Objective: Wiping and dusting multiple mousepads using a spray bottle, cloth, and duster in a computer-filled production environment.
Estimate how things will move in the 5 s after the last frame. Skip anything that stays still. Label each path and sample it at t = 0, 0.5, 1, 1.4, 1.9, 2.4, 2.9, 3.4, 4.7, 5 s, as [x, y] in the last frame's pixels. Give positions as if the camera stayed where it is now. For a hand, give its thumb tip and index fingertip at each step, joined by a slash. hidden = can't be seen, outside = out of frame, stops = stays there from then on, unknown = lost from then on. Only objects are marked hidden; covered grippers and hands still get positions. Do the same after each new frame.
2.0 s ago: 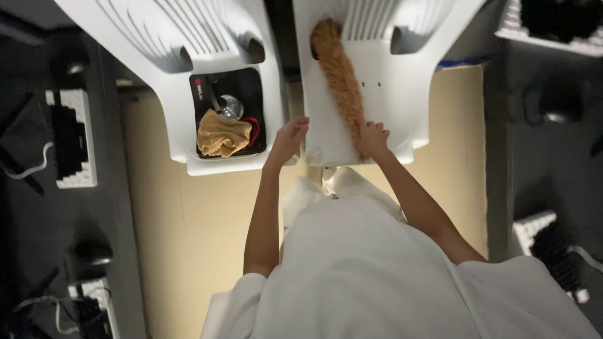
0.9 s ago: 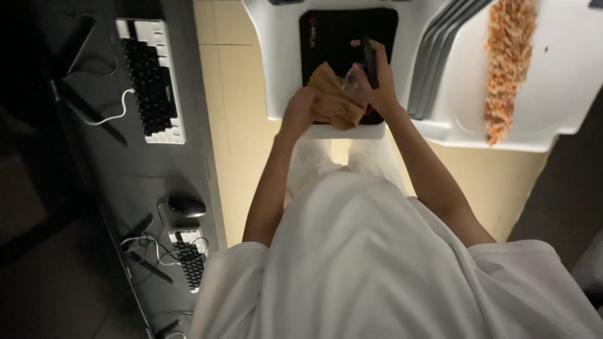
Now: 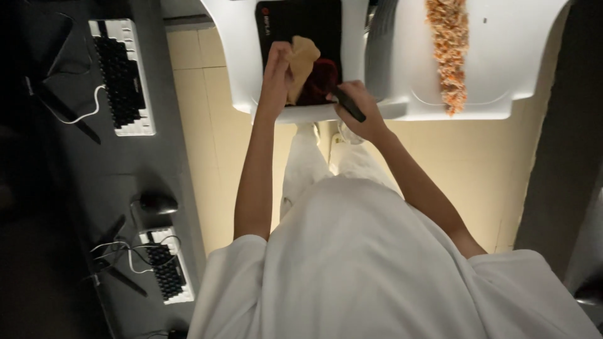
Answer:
tan cloth: [301, 68] [362, 31] [406, 12] [400, 7] outside outside outside outside [427, 13] [404, 7]
clear spray bottle with black trigger: [350, 117] [385, 100] [408, 118] [403, 119] [404, 109] [402, 112] [403, 100] [411, 78] [428, 96] [409, 109]
left hand: [286, 54]/[291, 54] [357, 0]/[344, 4] outside outside outside outside outside outside outside outside
right hand: [337, 106]/[335, 89] [385, 87]/[380, 71] [415, 103]/[410, 93] [408, 104]/[404, 94] [407, 97]/[407, 79] [406, 97]/[405, 88] [409, 88]/[408, 67] [409, 56]/[423, 21] [431, 84]/[429, 62] [408, 93]/[406, 87]

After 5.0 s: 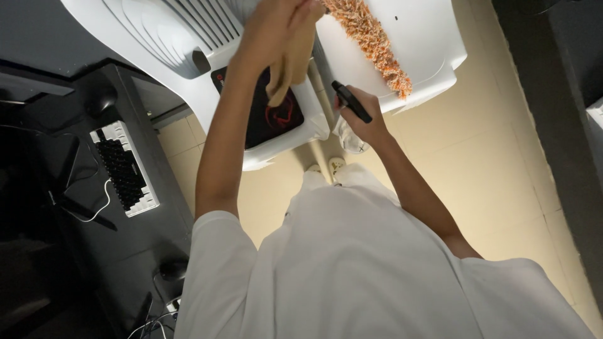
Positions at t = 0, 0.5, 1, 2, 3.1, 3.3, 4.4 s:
tan cloth: [294, 55] [299, 49] [318, 39] [366, 25] [375, 39] [324, 71] [228, 148]
clear spray bottle with black trigger: [351, 122] [363, 131] [354, 134] [386, 117] [409, 45] stops
left hand: [311, 5]/[308, 5] [309, 8]/[300, 8] [302, 1]/[299, 19] outside [367, 5]/[370, 15] [281, 38]/[291, 35] [168, 171]/[184, 168]
right hand: [344, 110]/[340, 106] [362, 117]/[355, 105] [353, 123]/[346, 109] [391, 103]/[385, 84] [407, 32]/[394, 7] [375, 70]/[349, 66] [250, 110]/[261, 110]

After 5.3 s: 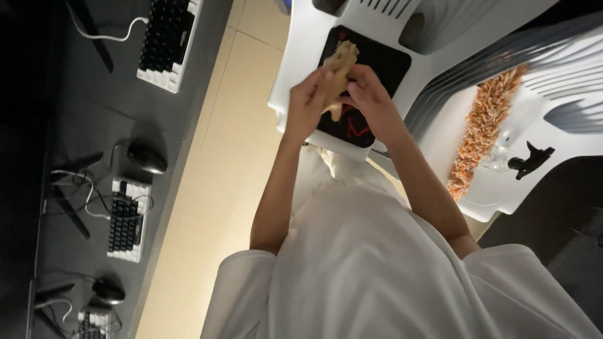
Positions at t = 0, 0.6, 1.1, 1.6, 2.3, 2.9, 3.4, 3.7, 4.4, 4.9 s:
orange fluffy duster: [483, 127] [483, 127] [483, 127] [483, 127] [483, 127] [483, 127] [483, 127] [483, 127] [434, 138] [427, 122]
tan cloth: [338, 75] [354, 84] [356, 83] [370, 99] [376, 79] [324, 37] [350, 47] [342, 81] [402, 160] [410, 196]
black mousepad with red logo: [363, 85] [363, 85] [363, 85] [363, 85] [363, 85] [363, 85] [363, 85] [363, 85] [343, 67] [410, 148]
left hand: [329, 75]/[337, 66] [317, 82]/[330, 72] [351, 102]/[358, 83] [382, 127]/[388, 110] [301, 91]/[301, 80] [290, 96]/[289, 91] [292, 97]/[290, 94] [292, 102]/[290, 99] [336, 88]/[335, 76] [410, 139]/[414, 127]
right hand: [351, 84]/[344, 70] [374, 76]/[380, 70] [384, 102]/[372, 93] [390, 99]/[372, 80] [355, 93]/[368, 57] [305, 35]/[324, 10] [338, 47]/[357, 25] [324, 95]/[330, 75] [415, 142]/[417, 148] [414, 163]/[416, 169]

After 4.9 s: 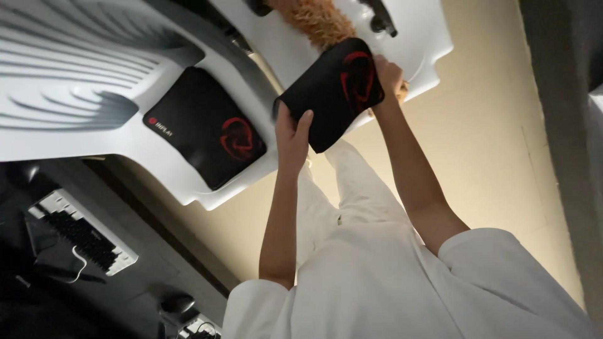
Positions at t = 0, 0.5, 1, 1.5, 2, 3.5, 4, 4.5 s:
orange fluffy duster: [325, 26] [337, 9] [348, 10] [367, 2] outside [388, 39] stops
tan cloth: [400, 91] [412, 78] [388, 93] [380, 103] [381, 101] [371, 30] hidden hidden
black mousepad with red logo: [330, 92] [331, 74] [329, 75] [334, 69] [336, 67] [328, 60] [313, 61] [319, 61]
left hand: [308, 111]/[300, 93] [317, 96]/[311, 77] [314, 98]/[312, 85] [315, 89]/[315, 78] [314, 89]/[314, 80] [313, 84]/[316, 78] [293, 99]/[275, 81] [299, 92]/[274, 71]
right hand: [365, 65]/[375, 64] [379, 54]/[390, 43] [388, 71]/[395, 66] [376, 73]/[382, 74] [378, 72]/[386, 70] outside unknown

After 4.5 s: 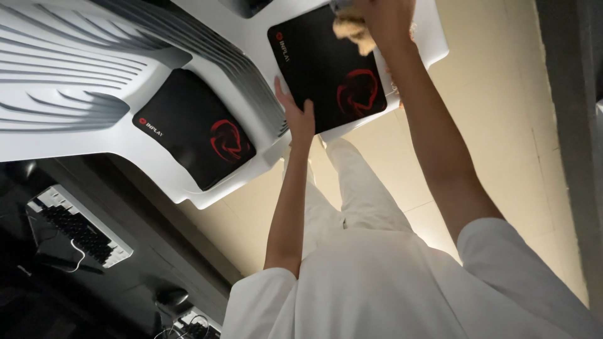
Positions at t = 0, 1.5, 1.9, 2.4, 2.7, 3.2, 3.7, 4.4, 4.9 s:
tan cloth: hidden [350, 16] [409, 68] [510, 85] [474, 107] [497, 109] [299, 76] [206, 161] [169, 150]
clear spray bottle with black trigger: hidden outside [381, 38] [505, 8] [561, 28] [552, 9] [552, 9] hidden hidden
black mousepad with red logo: [327, 68] [326, 51] [240, 79] stops
left hand: [306, 97]/[281, 76] [335, 85]/[332, 67] [390, 69]/[374, 16] [508, 48]/outside [544, 63]/[602, 17] [525, 60]/[531, 33] [289, 82]/[279, 62] [225, 190]/[211, 176] [190, 173]/[170, 167]

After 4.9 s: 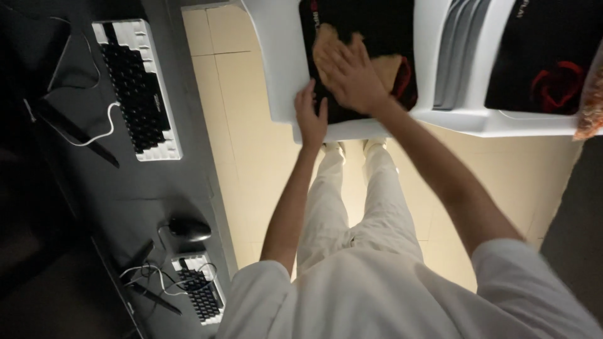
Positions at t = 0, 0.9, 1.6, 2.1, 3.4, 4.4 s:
tan cloth: [353, 64] [362, 31] [415, 51] [436, 119] [546, 121] [327, 60]
black mousepad with red logo: [363, 55] [363, 55] [368, 40] [445, 68] [576, 67] [538, 82]
left hand: [324, 99]/[313, 79] [324, 88]/[309, 72] [329, 77]/[316, 70] [401, 94]/[393, 79] [484, 94]/[493, 71] [323, 112]/[310, 97]
right hand: [330, 75]/[326, 52] [348, 59]/[351, 36] [417, 57]/[425, 41] [443, 87]/[431, 84] [555, 96]/[559, 95] [318, 81]/[317, 58]

